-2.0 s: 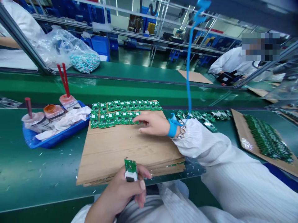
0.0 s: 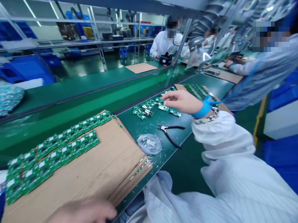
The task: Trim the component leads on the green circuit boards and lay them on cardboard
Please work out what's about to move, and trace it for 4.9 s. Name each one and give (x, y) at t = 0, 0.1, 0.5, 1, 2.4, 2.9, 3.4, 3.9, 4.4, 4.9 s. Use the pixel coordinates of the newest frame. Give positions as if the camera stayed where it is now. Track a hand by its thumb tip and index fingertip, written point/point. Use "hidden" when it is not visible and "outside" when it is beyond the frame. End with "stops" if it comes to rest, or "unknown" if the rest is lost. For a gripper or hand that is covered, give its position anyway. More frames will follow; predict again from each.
stack of green circuit boards: hidden hidden (143, 114) (143, 117) (146, 123) (142, 120) stops
right hand: (161, 105)/(160, 103) (171, 105)/(170, 104) (176, 116)/(171, 116) (172, 122)/(167, 122) (145, 123)/(145, 119) (143, 120)/(144, 117) (143, 121)/(145, 119) (144, 121)/(146, 120) (142, 125)/(145, 122) (143, 122)/(146, 123)

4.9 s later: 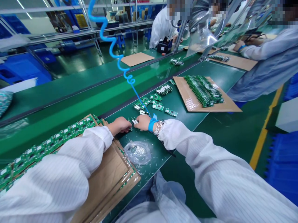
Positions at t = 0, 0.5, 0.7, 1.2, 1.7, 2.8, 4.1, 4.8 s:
stack of green circuit boards: (133, 123) (134, 124) (135, 124) (139, 125) (145, 129) (147, 130) (135, 130) (135, 130)
left hand: (133, 124)/(131, 126) (136, 128)/(135, 129) (137, 131)/(135, 130) (139, 129)/(138, 124) (141, 131)/(140, 126) (144, 131)/(143, 127) (133, 133)/(132, 129) unknown
right hand: (134, 125)/(138, 125) (129, 123)/(138, 125) (132, 126)/(140, 124) (138, 131)/(141, 125) (144, 120)/(148, 120) (148, 119)/(146, 117) (142, 121)/(141, 113) (142, 124)/(141, 117)

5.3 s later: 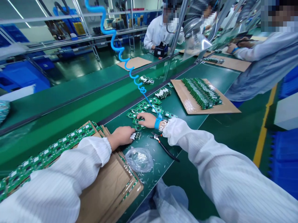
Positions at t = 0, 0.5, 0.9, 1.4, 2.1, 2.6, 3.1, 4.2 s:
left hand: (133, 139)/(132, 135) (133, 140)/(132, 134) (132, 141)/(131, 136) (132, 141)/(131, 136) (132, 141)/(131, 136) (133, 138)/(131, 135) (134, 137)/(132, 132) (137, 141)/(138, 135)
right hand: (138, 122)/(137, 119) (137, 127)/(136, 121) (136, 123)/(136, 120) (136, 120)/(137, 117) (137, 134)/(131, 124) (133, 131)/(135, 129) (132, 129)/(132, 126) (140, 128)/(135, 121)

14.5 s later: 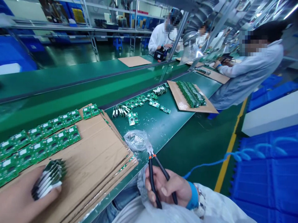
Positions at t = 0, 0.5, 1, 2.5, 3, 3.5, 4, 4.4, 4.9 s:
stack of green circuit boards: hidden (97, 176) (120, 172) (143, 168) (142, 170) (142, 172) stops
black and orange cutting pliers: (157, 173) (141, 163) (141, 159) (159, 157) (157, 155) (157, 158) (158, 159) (160, 156) (158, 155)
right hand: (164, 196)/(146, 175) (147, 168)/(139, 144) (148, 160)/(143, 140) (167, 156)/(162, 141) (164, 154)/(160, 140) (165, 154)/(159, 144) (169, 159)/(161, 149) (168, 157)/(162, 142) (167, 154)/(160, 142)

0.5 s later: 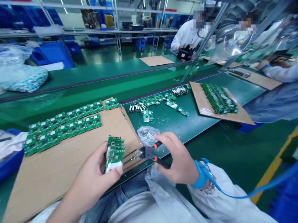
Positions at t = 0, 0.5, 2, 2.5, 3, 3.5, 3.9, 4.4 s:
stack of green circuit boards: (115, 154) (132, 156) (153, 160) (152, 162) (152, 163) stops
black and orange cutting pliers: (153, 154) (153, 151) (172, 154) (170, 151) (169, 154) (169, 156) (172, 154) (171, 152)
left hand: (121, 161)/(119, 147) (139, 162)/(136, 147) (160, 168)/(158, 147) (159, 171)/(158, 150) (159, 170)/(159, 151) (161, 170)/(161, 154) (163, 174)/(158, 150) (161, 175)/(158, 150)
right hand: (158, 160)/(153, 136) (160, 154)/(158, 134) (181, 156)/(177, 139) (178, 153)/(175, 137) (179, 153)/(174, 141) (181, 159)/(174, 147) (181, 157)/(177, 140) (181, 153)/(175, 139)

